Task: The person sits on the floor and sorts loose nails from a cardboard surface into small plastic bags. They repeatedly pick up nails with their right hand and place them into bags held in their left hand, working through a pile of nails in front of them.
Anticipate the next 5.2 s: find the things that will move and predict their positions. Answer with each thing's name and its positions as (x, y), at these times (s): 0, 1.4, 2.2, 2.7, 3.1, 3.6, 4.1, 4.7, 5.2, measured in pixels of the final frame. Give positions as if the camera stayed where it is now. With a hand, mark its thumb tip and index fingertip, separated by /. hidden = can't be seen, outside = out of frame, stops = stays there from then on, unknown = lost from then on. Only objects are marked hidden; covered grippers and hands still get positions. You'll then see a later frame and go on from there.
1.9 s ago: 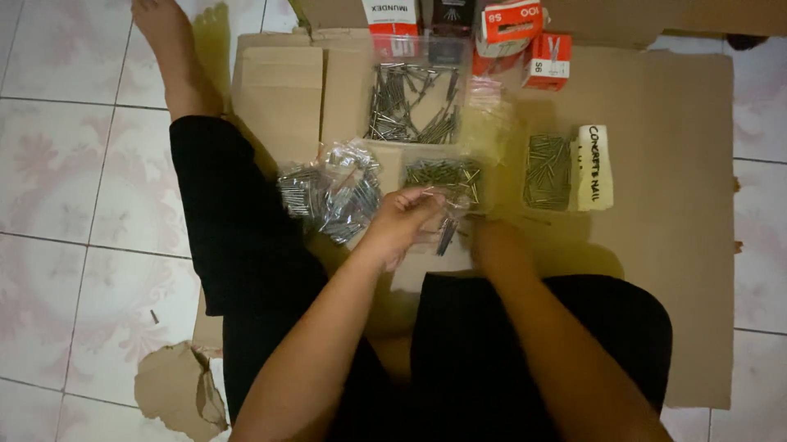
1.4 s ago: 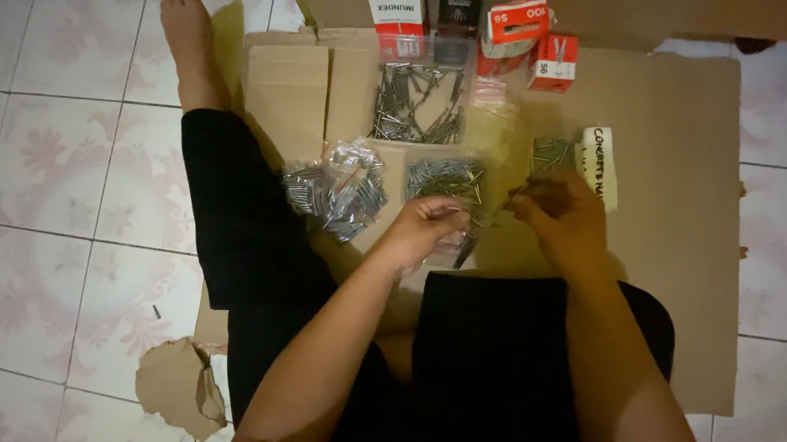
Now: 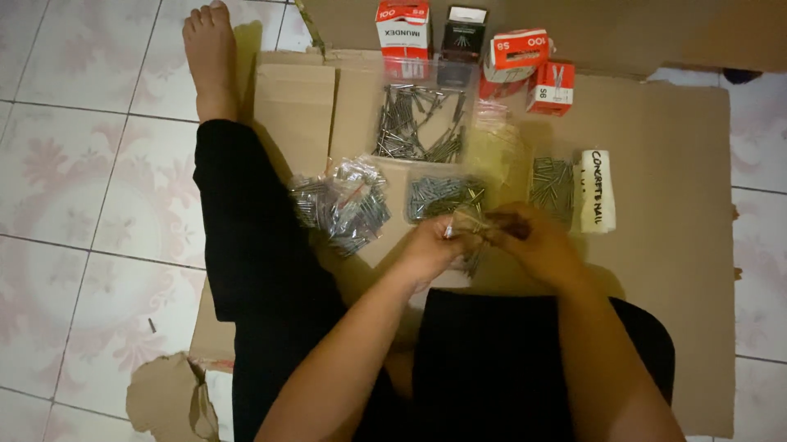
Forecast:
small clear plastic bag of nails: (466, 242) (450, 222) (450, 222) (462, 240) (457, 244) (460, 242) (444, 223) (432, 221) (447, 234)
left hand: (479, 240)/(483, 230) (461, 233)/(460, 214) (440, 204)/(450, 208) (453, 217)/(464, 225) (460, 218)/(467, 228) (452, 213)/(461, 230) (450, 224)/(451, 211) (445, 222)/(447, 206) (435, 214)/(441, 215)
right hand: (482, 238)/(486, 212) (487, 234)/(481, 222) (492, 241)/(495, 225) (501, 198)/(511, 175) (504, 186)/(511, 179) (481, 213)/(492, 203) (498, 231)/(497, 220) (499, 240)/(498, 241) (502, 239)/(490, 229)

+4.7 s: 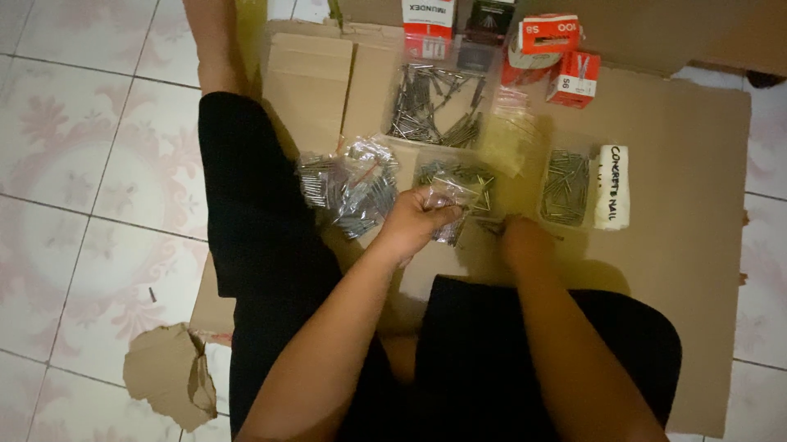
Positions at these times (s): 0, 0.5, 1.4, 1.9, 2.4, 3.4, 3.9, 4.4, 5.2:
small clear plastic bag of nails: (449, 209) (462, 223) (473, 239) (472, 241) (462, 219) (469, 234) (474, 240) (469, 242) (459, 217)
left hand: (463, 211)/(466, 195) (453, 202)/(457, 204) (463, 218)/(471, 224) (466, 216)/(474, 224) (468, 220)/(470, 208) (459, 208)/(470, 212) (466, 219)/(474, 228) (465, 213)/(473, 222) (471, 213)/(471, 201)
right hand: (511, 233)/(509, 234) (520, 232)/(508, 221) (513, 196)/(520, 190) (497, 213)/(501, 204) (512, 219)/(511, 210) (521, 213)/(540, 187) (507, 198)/(520, 191) (488, 217)/(485, 219) (468, 244)/(471, 250)

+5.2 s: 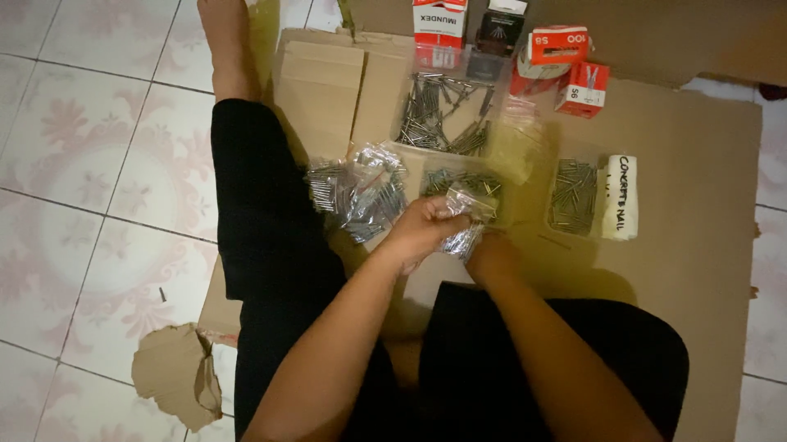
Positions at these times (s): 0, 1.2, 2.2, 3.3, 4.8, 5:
small clear plastic bag of nails: (465, 222) (473, 238) (467, 243) (451, 217) (462, 247) (463, 247)
left hand: (477, 219)/(476, 206) (464, 217)/(471, 225) (460, 211)/(467, 217) (447, 196)/(453, 186) (466, 219)/(472, 226) (462, 216)/(466, 222)
right hand: (473, 249)/(476, 255) (525, 202)/(530, 193) (485, 222)/(480, 220) (504, 236)/(509, 233) (485, 217)/(484, 221) (480, 228)/(478, 218)

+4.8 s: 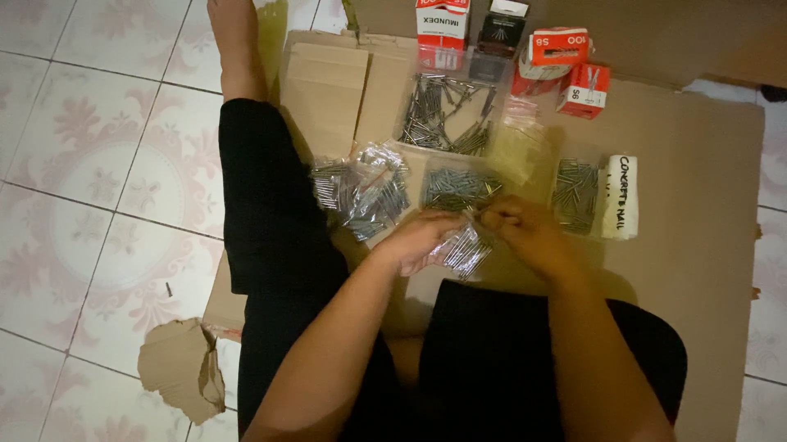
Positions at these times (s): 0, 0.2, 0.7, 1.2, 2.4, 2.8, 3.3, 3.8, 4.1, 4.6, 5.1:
small clear plastic bag of nails: (464, 244) (464, 245) (473, 249) (473, 248) (479, 234) (481, 225) (473, 220) (345, 182) (334, 183) stops
left hand: (468, 217)/(473, 225) (464, 214)/(468, 220) (473, 235)/(474, 221) (482, 234)/(482, 231) (472, 245)/(473, 236) (480, 246)/(484, 238) (458, 235)/(462, 227) (359, 212)/(365, 199) (399, 221)/(407, 223) (495, 291)/(483, 299) (485, 288)/(480, 294)
right hand: (486, 216)/(486, 219) (481, 226)/(480, 216) (485, 220)/(485, 212) (488, 229)/(488, 214) (496, 223)/(500, 213) (500, 224)/(512, 223) (483, 222)/(490, 192) (587, 191)/(592, 171) (526, 228)/(525, 216) (445, 130)/(433, 100) (431, 131)/(422, 120)

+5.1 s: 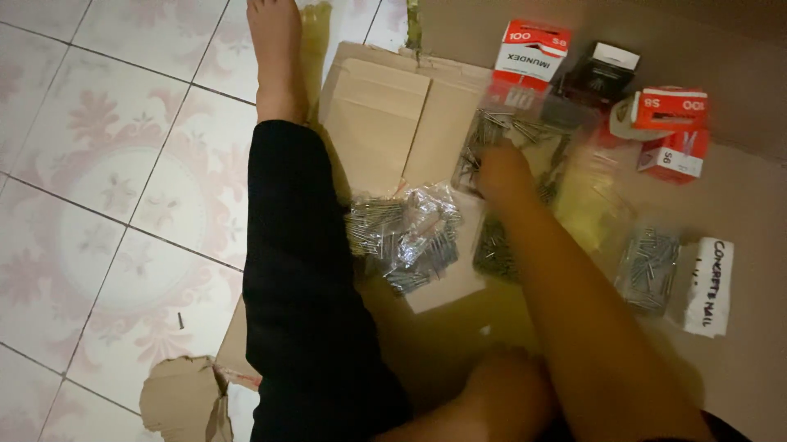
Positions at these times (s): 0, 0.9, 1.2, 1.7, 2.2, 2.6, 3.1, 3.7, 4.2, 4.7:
handful of long steel nails: (494, 145) (585, 135) (643, 203) (582, 350) (565, 324) (560, 325) (561, 341) stops
left hand: (551, 391)/(539, 390) (520, 370)/(527, 369) (507, 370)/(520, 345) (490, 351)/(501, 339) (506, 344)/(509, 310) (506, 339)/(507, 297) (537, 330)/(535, 307) (511, 321)/(516, 316) (521, 329)/(519, 317) (543, 361)/(548, 343)
right hand: (488, 176)/(477, 160) (581, 133)/(583, 116) (623, 191)/(622, 185) (569, 324)/(573, 315) (579, 320)/(583, 291) (567, 327)/(572, 313) (604, 324)/(605, 319) (592, 297)/(598, 283) (604, 221)/(619, 230) (640, 219)/(665, 191)

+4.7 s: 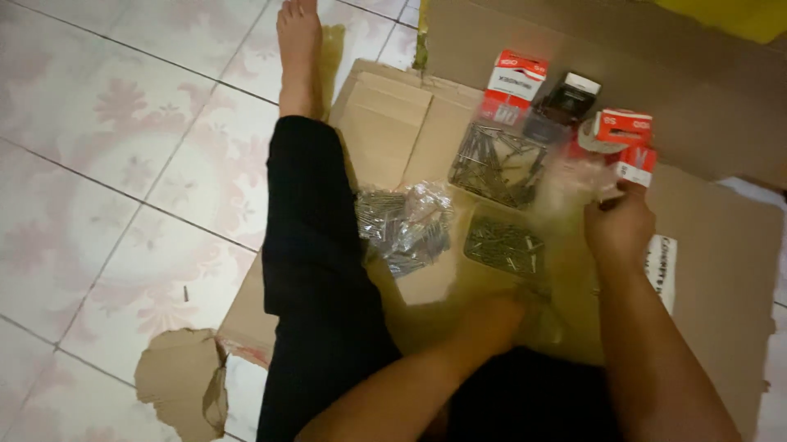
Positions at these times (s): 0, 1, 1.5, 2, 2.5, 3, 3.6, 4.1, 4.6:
small clear zip bag: (575, 188) (515, 313) (511, 305) (514, 302) (515, 300) (505, 284) (507, 307) (498, 303) (501, 310)
left hand: (522, 326)/(527, 313) (514, 315)/(506, 303) (504, 299)/(500, 290) (520, 327)/(509, 284) (530, 325)/(516, 279) (513, 287)/(513, 262) (516, 272)/(531, 288) (507, 281)/(515, 280) (520, 294)/(520, 287)
right hand: (599, 207)/(619, 187) (517, 322)/(517, 311) (524, 299)/(533, 295) (530, 299)/(529, 288) (537, 292)/(532, 288) (531, 312)/(532, 310) (577, 300)/(574, 285) (564, 286)/(567, 277) (547, 293)/(550, 282)

